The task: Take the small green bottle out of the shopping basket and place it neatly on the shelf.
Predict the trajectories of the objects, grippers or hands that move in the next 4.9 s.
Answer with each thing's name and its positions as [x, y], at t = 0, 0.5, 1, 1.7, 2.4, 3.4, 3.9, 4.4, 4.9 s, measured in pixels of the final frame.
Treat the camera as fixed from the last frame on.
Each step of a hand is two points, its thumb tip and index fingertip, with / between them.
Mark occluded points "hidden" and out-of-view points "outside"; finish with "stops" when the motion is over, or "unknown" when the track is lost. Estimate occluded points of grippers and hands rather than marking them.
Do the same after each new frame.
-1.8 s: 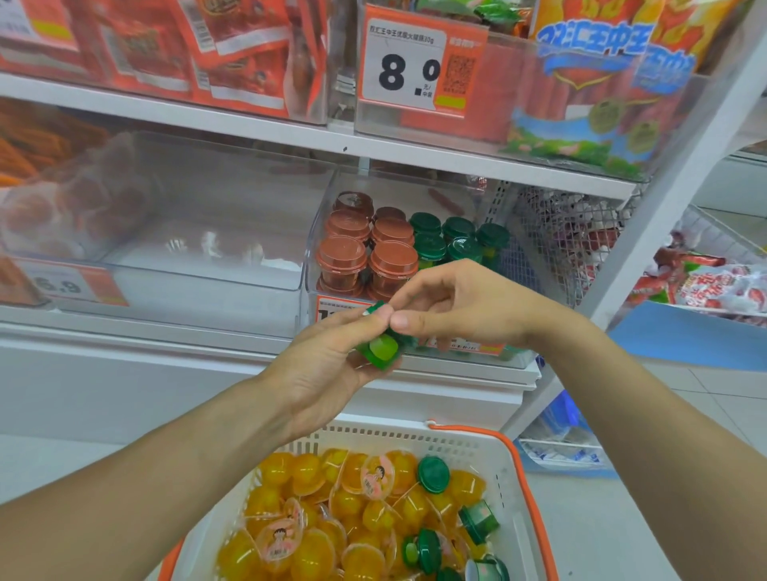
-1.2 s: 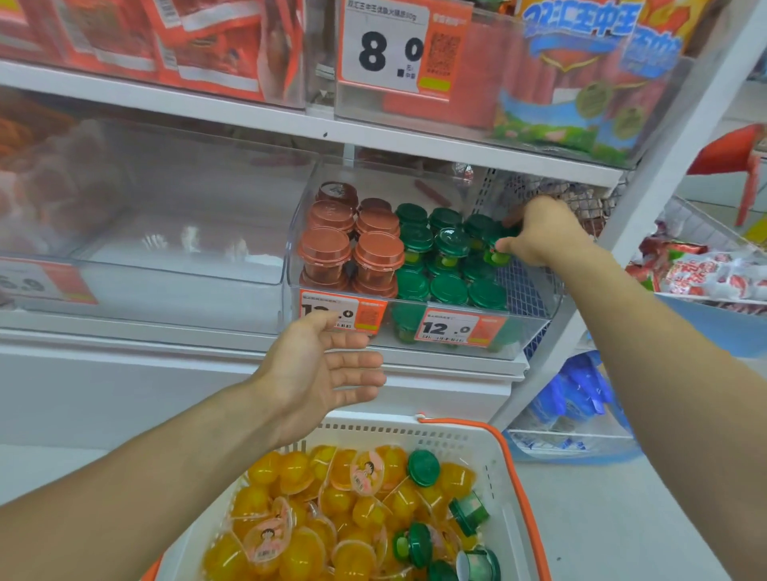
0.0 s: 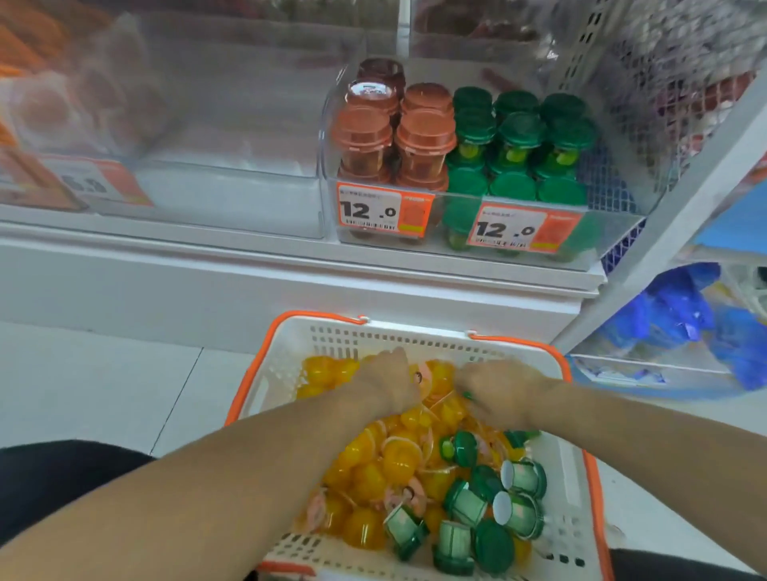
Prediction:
small green bottle: [467, 393] [463, 380] [464, 375] [422, 262] [487, 145] [471, 156] stops
small green bottle: [406, 529] [406, 484] [405, 438] [377, 314] [397, 246] [406, 251] [423, 245] [437, 252] [530, 162]
right hand: [464, 398]/[458, 393] [461, 390]/[460, 373] [457, 367]/[455, 358] [423, 232]/[415, 257] [492, 101]/[483, 149] [481, 138]/[483, 129] [433, 198]/[434, 179] [430, 226]/[425, 215] [526, 168]/[530, 145]

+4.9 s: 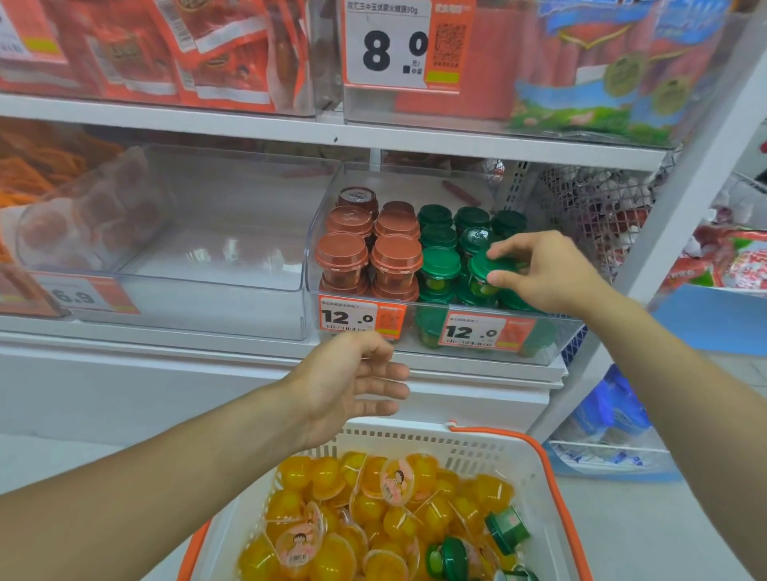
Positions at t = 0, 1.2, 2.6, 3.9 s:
small green bottle: [506, 528] [508, 551] [457, 381] [523, 276]
small green bottle: outside outside [407, 437] [415, 406]
left hand: [390, 350]/[393, 357] outside [436, 360]/[446, 428] [442, 388]/[450, 394]
right hand: [484, 278]/[485, 258] [499, 566]/[504, 560] [461, 359]/[435, 364] [554, 273]/[551, 269]

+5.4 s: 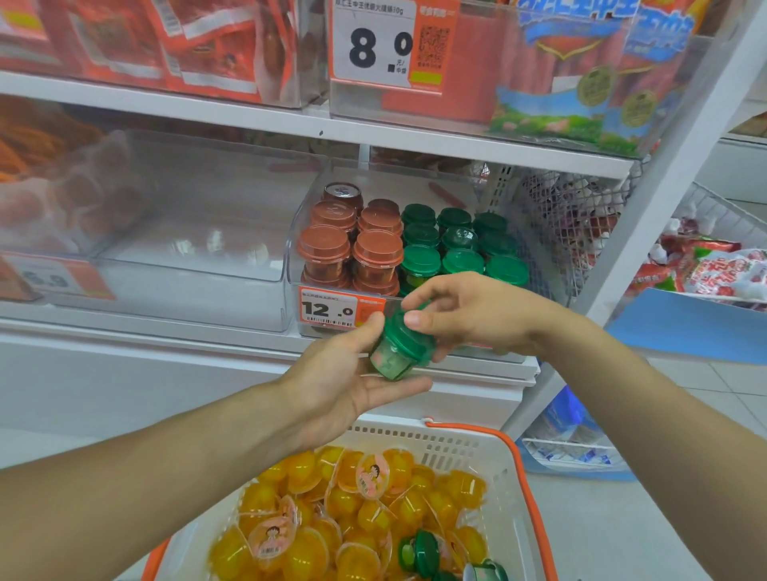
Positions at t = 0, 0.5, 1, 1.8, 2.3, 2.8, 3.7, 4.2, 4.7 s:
small green bottle: [401, 345] [388, 333] [411, 313] [418, 290] stops
small green bottle: hidden hidden hidden hidden outside outside outside [437, 371] [417, 333]
small green bottle: outside outside outside outside outside outside [393, 579] [397, 458] [378, 394]
left hand: [387, 316]/[415, 331] [372, 319]/[401, 336] [415, 348]/[380, 309] [365, 347]/[373, 338] [367, 415]/[379, 421] outside [392, 537]/[423, 567] [416, 357]/[429, 433] [406, 302]/[419, 366]
right hand: [401, 318]/[403, 315] [409, 332]/[386, 301] [423, 305]/[409, 284] [424, 286]/[414, 277] [412, 371]/[406, 369] outside outside [424, 340]/[440, 400] [414, 301]/[426, 406]

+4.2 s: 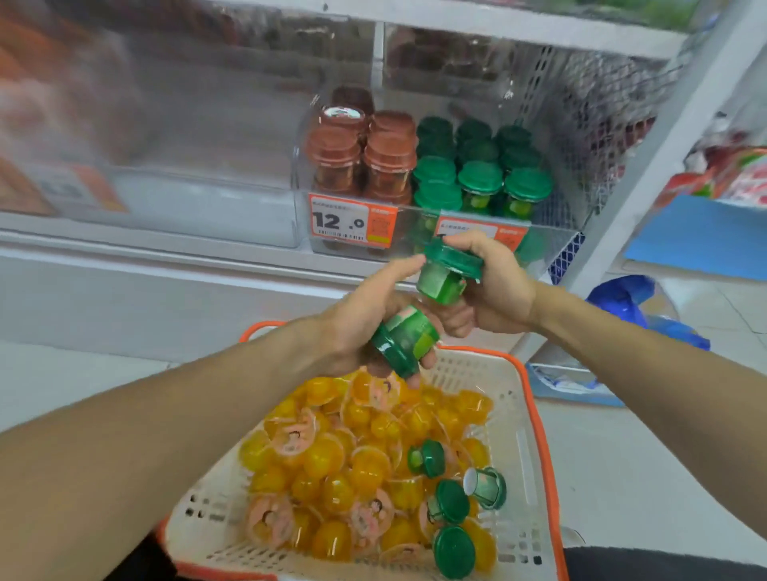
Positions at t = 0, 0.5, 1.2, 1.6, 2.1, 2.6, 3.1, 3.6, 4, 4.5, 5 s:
small green bottle: [448, 271] [428, 230] [502, 177] [490, 205] stops
small green bottle: [405, 340] [386, 272] [381, 272] [393, 297] [390, 274] [412, 286] [473, 218] [535, 206] [532, 210] [534, 213] [538, 215]
left hand: [427, 260]/[438, 335] [418, 196]/[430, 265] [387, 224]/[411, 274] [401, 260]/[417, 301] [394, 231]/[410, 278] [422, 256]/[440, 302] [399, 231]/[422, 297] [400, 252]/[411, 306] [399, 256]/[411, 310] [402, 261]/[413, 312] [404, 285]/[407, 328]
right hand: [436, 245]/[450, 304] [427, 200]/[435, 306] [519, 162]/[515, 187] [499, 186]/[510, 210] [500, 166]/[517, 186] [430, 260]/[420, 266] [487, 213]/[489, 208] [558, 192]/[560, 188] [557, 183]/[584, 196] [525, 207]/[549, 221] [542, 172]/[543, 179]

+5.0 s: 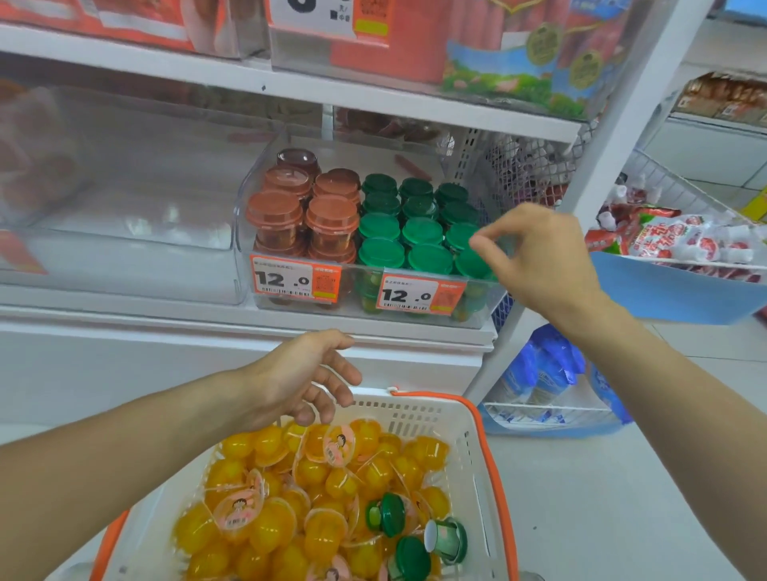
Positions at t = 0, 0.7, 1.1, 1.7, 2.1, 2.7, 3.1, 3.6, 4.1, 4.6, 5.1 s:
small green bottle: [446, 539] [429, 502] [422, 489] [419, 375] [420, 303] [394, 198] [390, 208] [381, 198] stops
small green bottle: [411, 558] [411, 558] outside [360, 452] [391, 377] [282, 325] [294, 306] [298, 317] [304, 313] [346, 253] [390, 230]
left hand: [350, 342]/[355, 385] outside outside [368, 410]/[406, 411] [436, 287]/[443, 354] [315, 290]/[343, 317] [319, 283]/[339, 305] [319, 275]/[343, 303] [317, 283]/[329, 313] [303, 269]/[322, 313] [308, 343]/[317, 366]
right hand: [474, 233]/[475, 238] [444, 566]/[421, 499] [398, 499]/[414, 482] [411, 334]/[393, 376] [397, 256]/[393, 295] [404, 186]/[407, 193] [398, 188]/[408, 196] [323, 281]/[321, 283] [321, 290]/[318, 307] [363, 243]/[365, 256] [409, 210]/[406, 231]

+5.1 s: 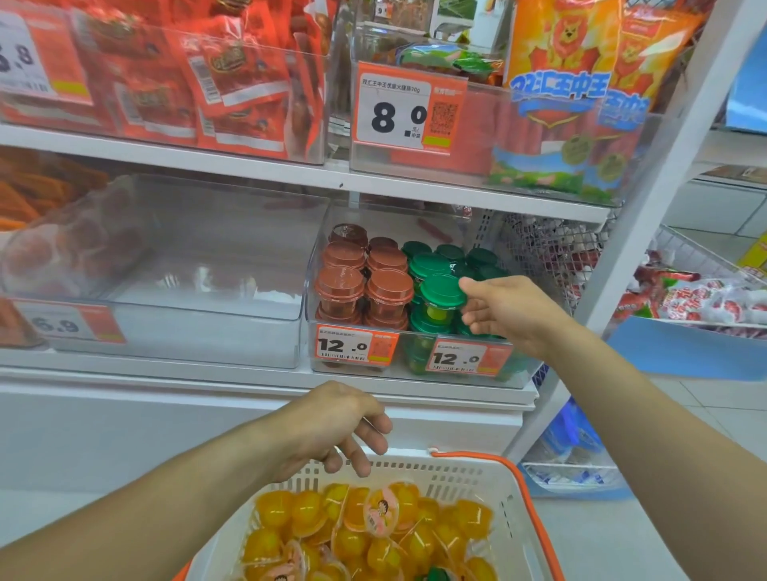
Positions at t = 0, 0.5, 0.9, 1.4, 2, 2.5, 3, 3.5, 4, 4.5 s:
small green bottle: outside outside outside outside outside [543, 452] [510, 345] [491, 340] [494, 302] [491, 304]
small green bottle: [436, 575] [436, 575] [436, 575] [436, 575] outside [503, 535] [475, 408] [434, 413] [448, 422] [438, 404]
left hand: [375, 410]/[382, 432] [384, 434]/[384, 454] [403, 540]/[380, 558] outside outside [517, 480]/[545, 523] [512, 337]/[528, 363] [448, 332]/[472, 388] [442, 363]/[468, 405] [420, 350]/[465, 378]
right hand: [458, 282]/[455, 300] [499, 251]/[494, 277] outside outside outside [576, 480]/[510, 424] [514, 388]/[487, 307] [506, 325]/[494, 324] [492, 298]/[499, 290] [516, 289]/[512, 296]

